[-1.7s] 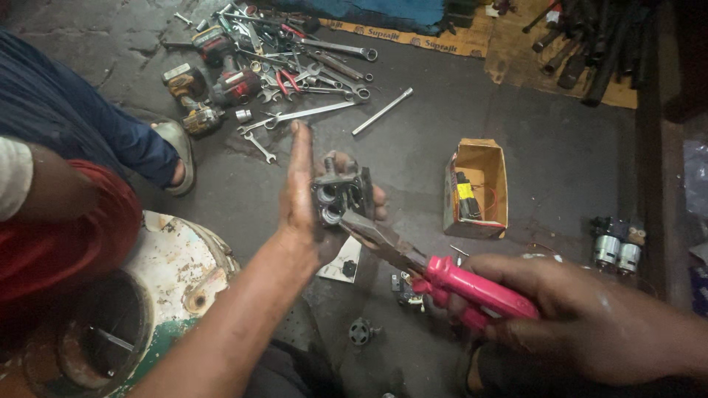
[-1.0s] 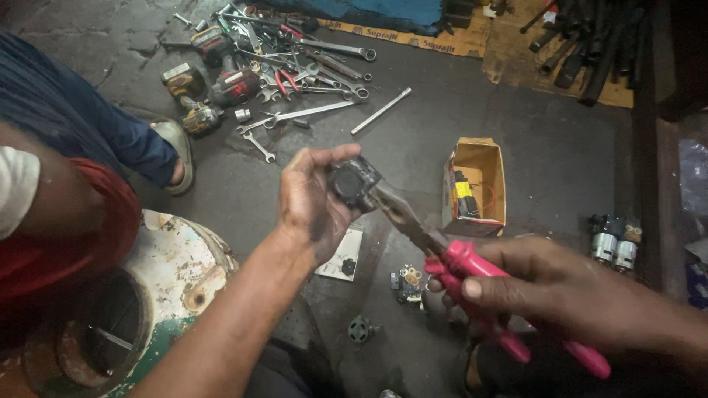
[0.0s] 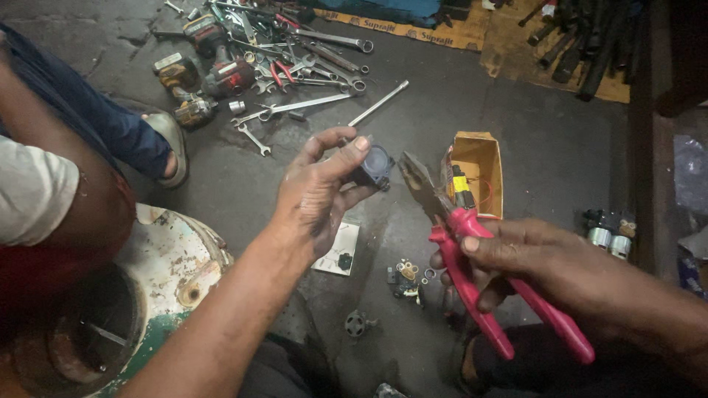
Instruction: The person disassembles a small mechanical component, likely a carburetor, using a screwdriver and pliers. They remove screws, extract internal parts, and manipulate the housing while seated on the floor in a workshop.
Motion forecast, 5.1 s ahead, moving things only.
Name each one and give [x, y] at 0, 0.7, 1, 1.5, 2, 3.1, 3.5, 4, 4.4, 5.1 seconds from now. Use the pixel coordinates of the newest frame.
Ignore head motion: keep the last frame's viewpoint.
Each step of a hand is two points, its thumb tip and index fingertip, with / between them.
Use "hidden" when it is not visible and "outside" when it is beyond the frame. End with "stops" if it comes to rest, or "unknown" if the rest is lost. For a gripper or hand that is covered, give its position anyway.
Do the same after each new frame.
dark grey pump housing: [372, 166] [362, 151] [360, 145] [352, 167] [363, 181] [387, 170] [354, 139] [307, 134] [321, 164] [383, 236]
pink-handled pliers: [467, 238] [620, 126] [630, 180] hidden hidden hidden hidden hidden [548, 305] [548, 305]
green-handled screwdriver with yellow shaft: [497, 264] [497, 264] [497, 264] [497, 264] [495, 260] [513, 154] [423, 175] [371, 223] [444, 226] [367, 278]
left hand: [362, 145]/[352, 132] [346, 164]/[347, 125] [345, 157]/[349, 131] [339, 176]/[338, 150] [353, 172]/[348, 155] [374, 138]/[386, 152] [318, 104]/[359, 121] [263, 93]/[301, 105] [290, 121]/[353, 144] [372, 178]/[429, 227]
right hand: [470, 243]/[452, 259] [625, 95]/[581, 98] [611, 148]/[592, 187] [538, 261]/[548, 274] [493, 259]/[501, 254] [517, 166]/[510, 148] [432, 174]/[413, 165] [390, 229]/[376, 257] [458, 218]/[432, 167] [443, 243]/[414, 169]

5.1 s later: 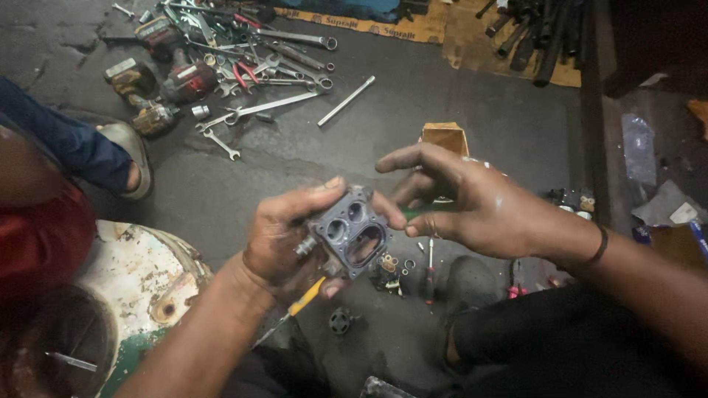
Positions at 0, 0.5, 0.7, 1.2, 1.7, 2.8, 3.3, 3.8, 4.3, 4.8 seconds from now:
dark grey pump housing: [350, 231] [354, 232] [362, 240] [372, 276] [364, 258] [368, 275] [363, 257] [386, 261] [386, 265] [228, 160]
green-handled screwdriver with yellow shaft: [332, 273] [327, 279] [328, 287] [329, 279] [395, 240] [400, 252] [396, 219] [411, 225] [407, 226] [415, 190]
left hand: [334, 175]/[394, 219] [341, 176]/[397, 218] [357, 187]/[404, 232] [385, 240]/[407, 262] [369, 215]/[387, 228] [374, 238]/[381, 245] [373, 228]/[376, 218] [400, 271]/[395, 236] [398, 251]/[392, 227] [182, 130]/[235, 125]
right hand: [410, 233]/[377, 163] [421, 231]/[390, 174] [429, 241]/[385, 184] [424, 248]/[381, 206] [420, 252]/[386, 206] [404, 272]/[368, 194] [423, 225]/[417, 202] [443, 214]/[432, 207] [429, 229]/[419, 213] [464, 197]/[447, 187]

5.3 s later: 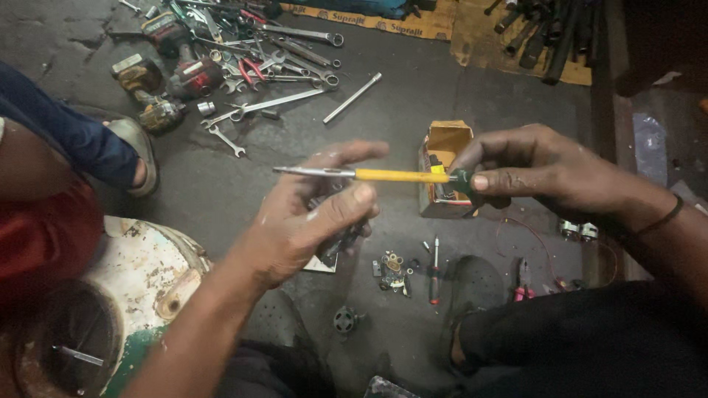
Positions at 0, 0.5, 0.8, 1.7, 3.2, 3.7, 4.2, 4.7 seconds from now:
dark grey pump housing: [338, 221] [334, 217] [329, 210] [331, 213] [337, 205] [340, 209] stops
green-handled screwdriver with yellow shaft: [429, 177] [419, 174] [409, 169] [408, 180] [406, 174] [407, 173] [403, 179] [407, 186]
left hand: [359, 195]/[374, 160] [322, 149]/[372, 163] [308, 137]/[365, 155] [310, 140]/[368, 161] [310, 127]/[368, 152] [307, 128]/[371, 153] [310, 138]/[367, 165] [315, 144]/[369, 170]
right hand: [475, 187]/[459, 187] [473, 178]/[455, 186] [465, 185]/[445, 175] [460, 196]/[440, 189] [433, 204]/[429, 181] [443, 197]/[431, 168] [426, 212]/[413, 161] [441, 218]/[416, 172]

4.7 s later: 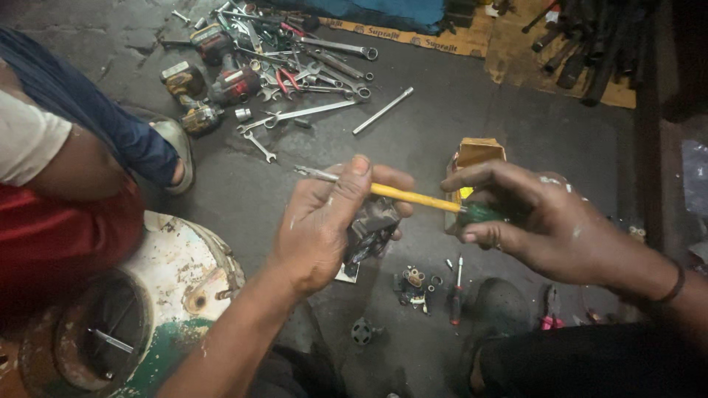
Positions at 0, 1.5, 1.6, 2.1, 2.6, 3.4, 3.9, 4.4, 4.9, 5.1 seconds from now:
dark grey pump housing: [373, 227] [316, 180] [318, 175] [299, 171] [299, 167] [296, 163] [294, 163] [293, 166] [293, 171] [295, 173]
green-handled screwdriver with yellow shaft: [440, 205] [449, 187] [451, 184] [452, 199] [453, 202] [449, 203] [452, 202] [446, 214] [441, 227] [443, 229]
left hand: [356, 159]/[404, 187] [294, 143]/[308, 127] [298, 142]/[303, 124] [285, 134]/[295, 124] [294, 138]/[288, 122] [289, 132]/[279, 119] [288, 133]/[277, 116] [298, 144]/[283, 130] [298, 149]/[284, 142] [299, 153]/[287, 146]
right hand: [474, 239]/[450, 191] [500, 217]/[484, 183] [500, 217]/[486, 181] [504, 221]/[481, 192] [505, 224]/[479, 199] [503, 226]/[478, 200] [505, 224]/[478, 201] [497, 237]/[470, 213] [487, 252]/[463, 229] [484, 249]/[467, 225]

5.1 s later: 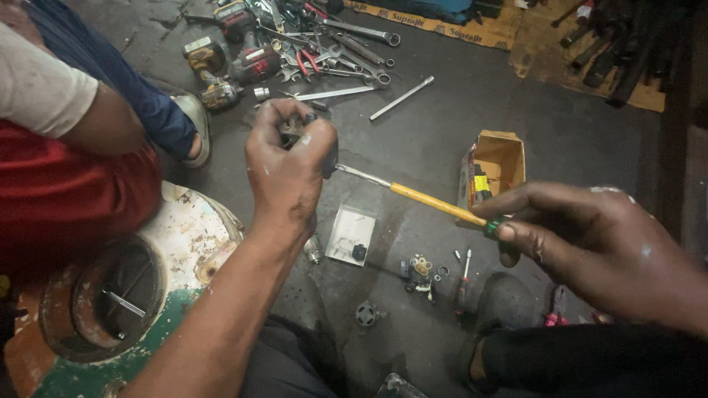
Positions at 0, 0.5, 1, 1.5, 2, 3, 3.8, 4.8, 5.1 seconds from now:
dark grey pump housing: [317, 146] [315, 154] [318, 158] [317, 156] [310, 151] [320, 151] [341, 179] [425, 219] [428, 226]
green-handled screwdriver with yellow shaft: [461, 213] [459, 208] [455, 217] [456, 217] [465, 187] [463, 180] [468, 191] [536, 241] [542, 238]
left hand: [323, 127]/[311, 119] [304, 114]/[304, 112] [308, 123]/[306, 120] [300, 117]/[299, 118] [294, 107]/[306, 112] [305, 115]/[314, 121] [352, 115]/[345, 145] [456, 197]/[436, 205] [452, 177]/[436, 201]
right hand: [503, 235]/[487, 212] [496, 234]/[469, 210] [500, 248]/[478, 222] [497, 232]/[484, 224] [514, 220]/[495, 194] [507, 228]/[491, 185] [532, 256]/[498, 197] [467, 242]/[462, 227] [461, 237]/[467, 220]

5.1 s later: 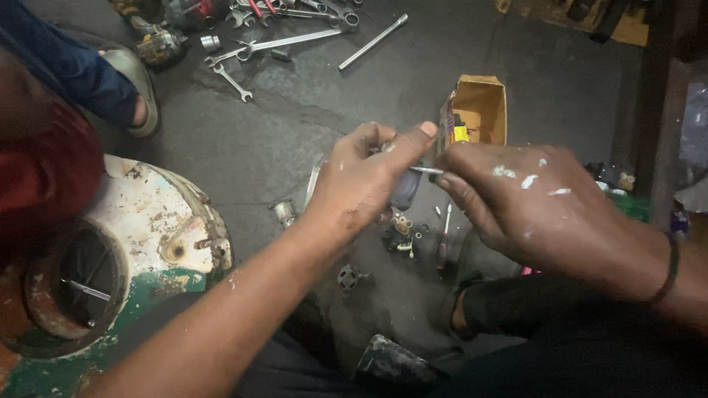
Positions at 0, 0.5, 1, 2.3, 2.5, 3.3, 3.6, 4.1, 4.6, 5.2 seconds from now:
dark grey pump housing: [403, 184] [405, 183] [399, 178] [380, 190] [380, 190] [381, 191] [382, 202] [388, 205] [381, 175] [382, 170]
green-handled screwdriver with yellow shaft: [525, 188] [540, 176] [545, 174] [505, 207] [401, 180] [513, 212] [404, 195] [412, 196] [408, 158] [531, 168]
left hand: [427, 126]/[410, 155] [412, 111]/[421, 165] [396, 110]/[409, 156] [376, 147]/[357, 162] [375, 150]/[357, 168] [383, 158]/[367, 162] [382, 176]/[371, 175] [386, 159]/[373, 187] [381, 118]/[385, 150] [381, 108]/[377, 150]
right hand: [438, 193]/[445, 174] [428, 232]/[444, 165] [412, 229]/[454, 160] [385, 223]/[432, 194] [386, 223]/[429, 201] [381, 219]/[436, 193] [383, 235]/[423, 216] [383, 233]/[431, 245] [424, 171]/[420, 168] [390, 217]/[426, 145]

